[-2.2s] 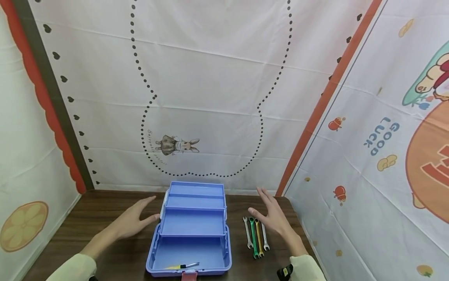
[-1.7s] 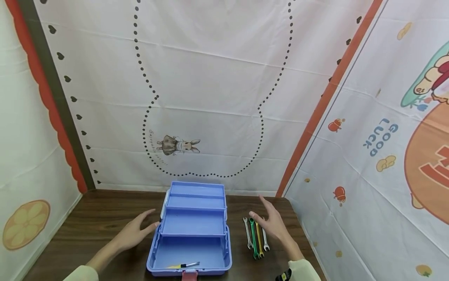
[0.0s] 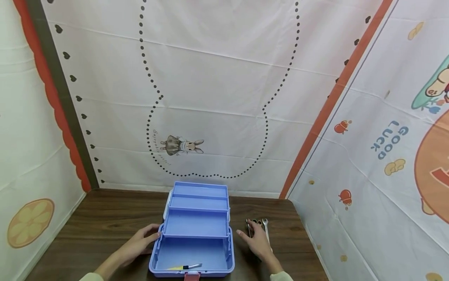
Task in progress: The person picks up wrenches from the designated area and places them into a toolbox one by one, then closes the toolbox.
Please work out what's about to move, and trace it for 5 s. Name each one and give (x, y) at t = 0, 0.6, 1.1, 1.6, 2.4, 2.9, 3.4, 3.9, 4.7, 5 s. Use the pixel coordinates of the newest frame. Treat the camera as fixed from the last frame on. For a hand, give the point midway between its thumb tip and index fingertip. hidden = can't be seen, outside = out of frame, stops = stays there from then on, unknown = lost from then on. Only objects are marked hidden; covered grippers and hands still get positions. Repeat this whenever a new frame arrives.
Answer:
right hand: (240, 227) (238, 229) (239, 235) (239, 235) (239, 236) (239, 236) (239, 236) (239, 236) (241, 235) (242, 231)

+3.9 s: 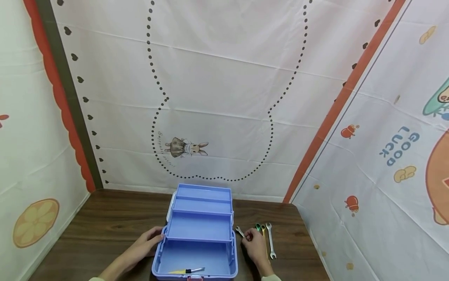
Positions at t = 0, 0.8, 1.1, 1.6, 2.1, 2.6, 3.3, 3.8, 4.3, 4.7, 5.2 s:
small silver open-end wrench: (247, 238) (248, 237) (249, 234) (249, 225) (242, 216) (226, 215) (206, 224) (201, 230) stops
right hand: (242, 240) (244, 240) (245, 235) (246, 225) (238, 217) (221, 216) (201, 225) (195, 231) stops

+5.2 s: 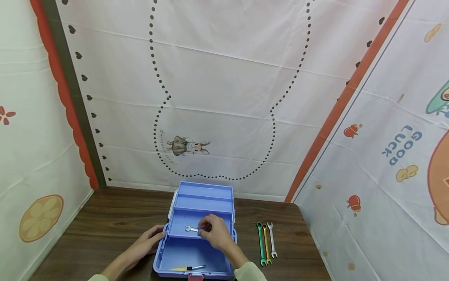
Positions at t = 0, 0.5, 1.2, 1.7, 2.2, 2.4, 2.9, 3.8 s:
right hand: (196, 231) (196, 231) (195, 230) (195, 230) (197, 227) (203, 226) (226, 224) (249, 227)

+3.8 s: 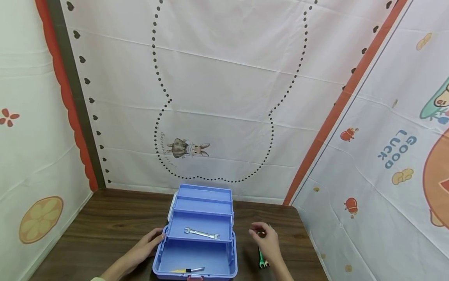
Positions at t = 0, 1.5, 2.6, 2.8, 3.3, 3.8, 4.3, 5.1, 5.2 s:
green combination wrench: (261, 254) (258, 244) (252, 245) stops
right hand: (248, 229) (254, 237) (248, 240) (247, 241) stops

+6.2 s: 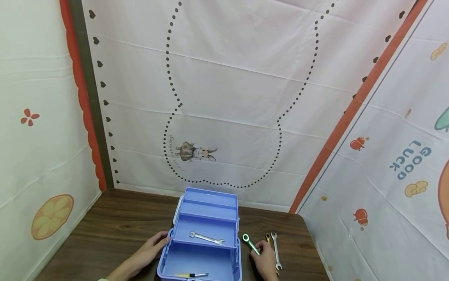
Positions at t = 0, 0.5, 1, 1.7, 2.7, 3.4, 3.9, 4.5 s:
green combination wrench: (257, 252) (258, 252) (257, 253) (257, 251) (254, 231) (237, 225) (227, 224) (220, 225)
right hand: (252, 253) (253, 253) (252, 253) (252, 252) (249, 232) (231, 224) (220, 225) (213, 227)

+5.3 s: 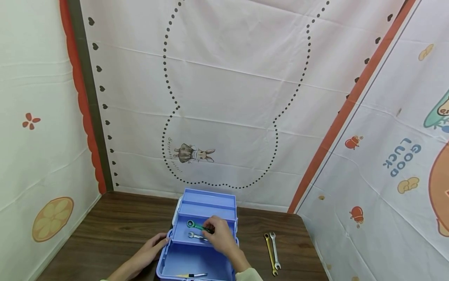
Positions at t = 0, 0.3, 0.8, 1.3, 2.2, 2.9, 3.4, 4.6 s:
right hand: (199, 232) (196, 234) (196, 237) (196, 237) (196, 238) (199, 233) (218, 230) (258, 228)

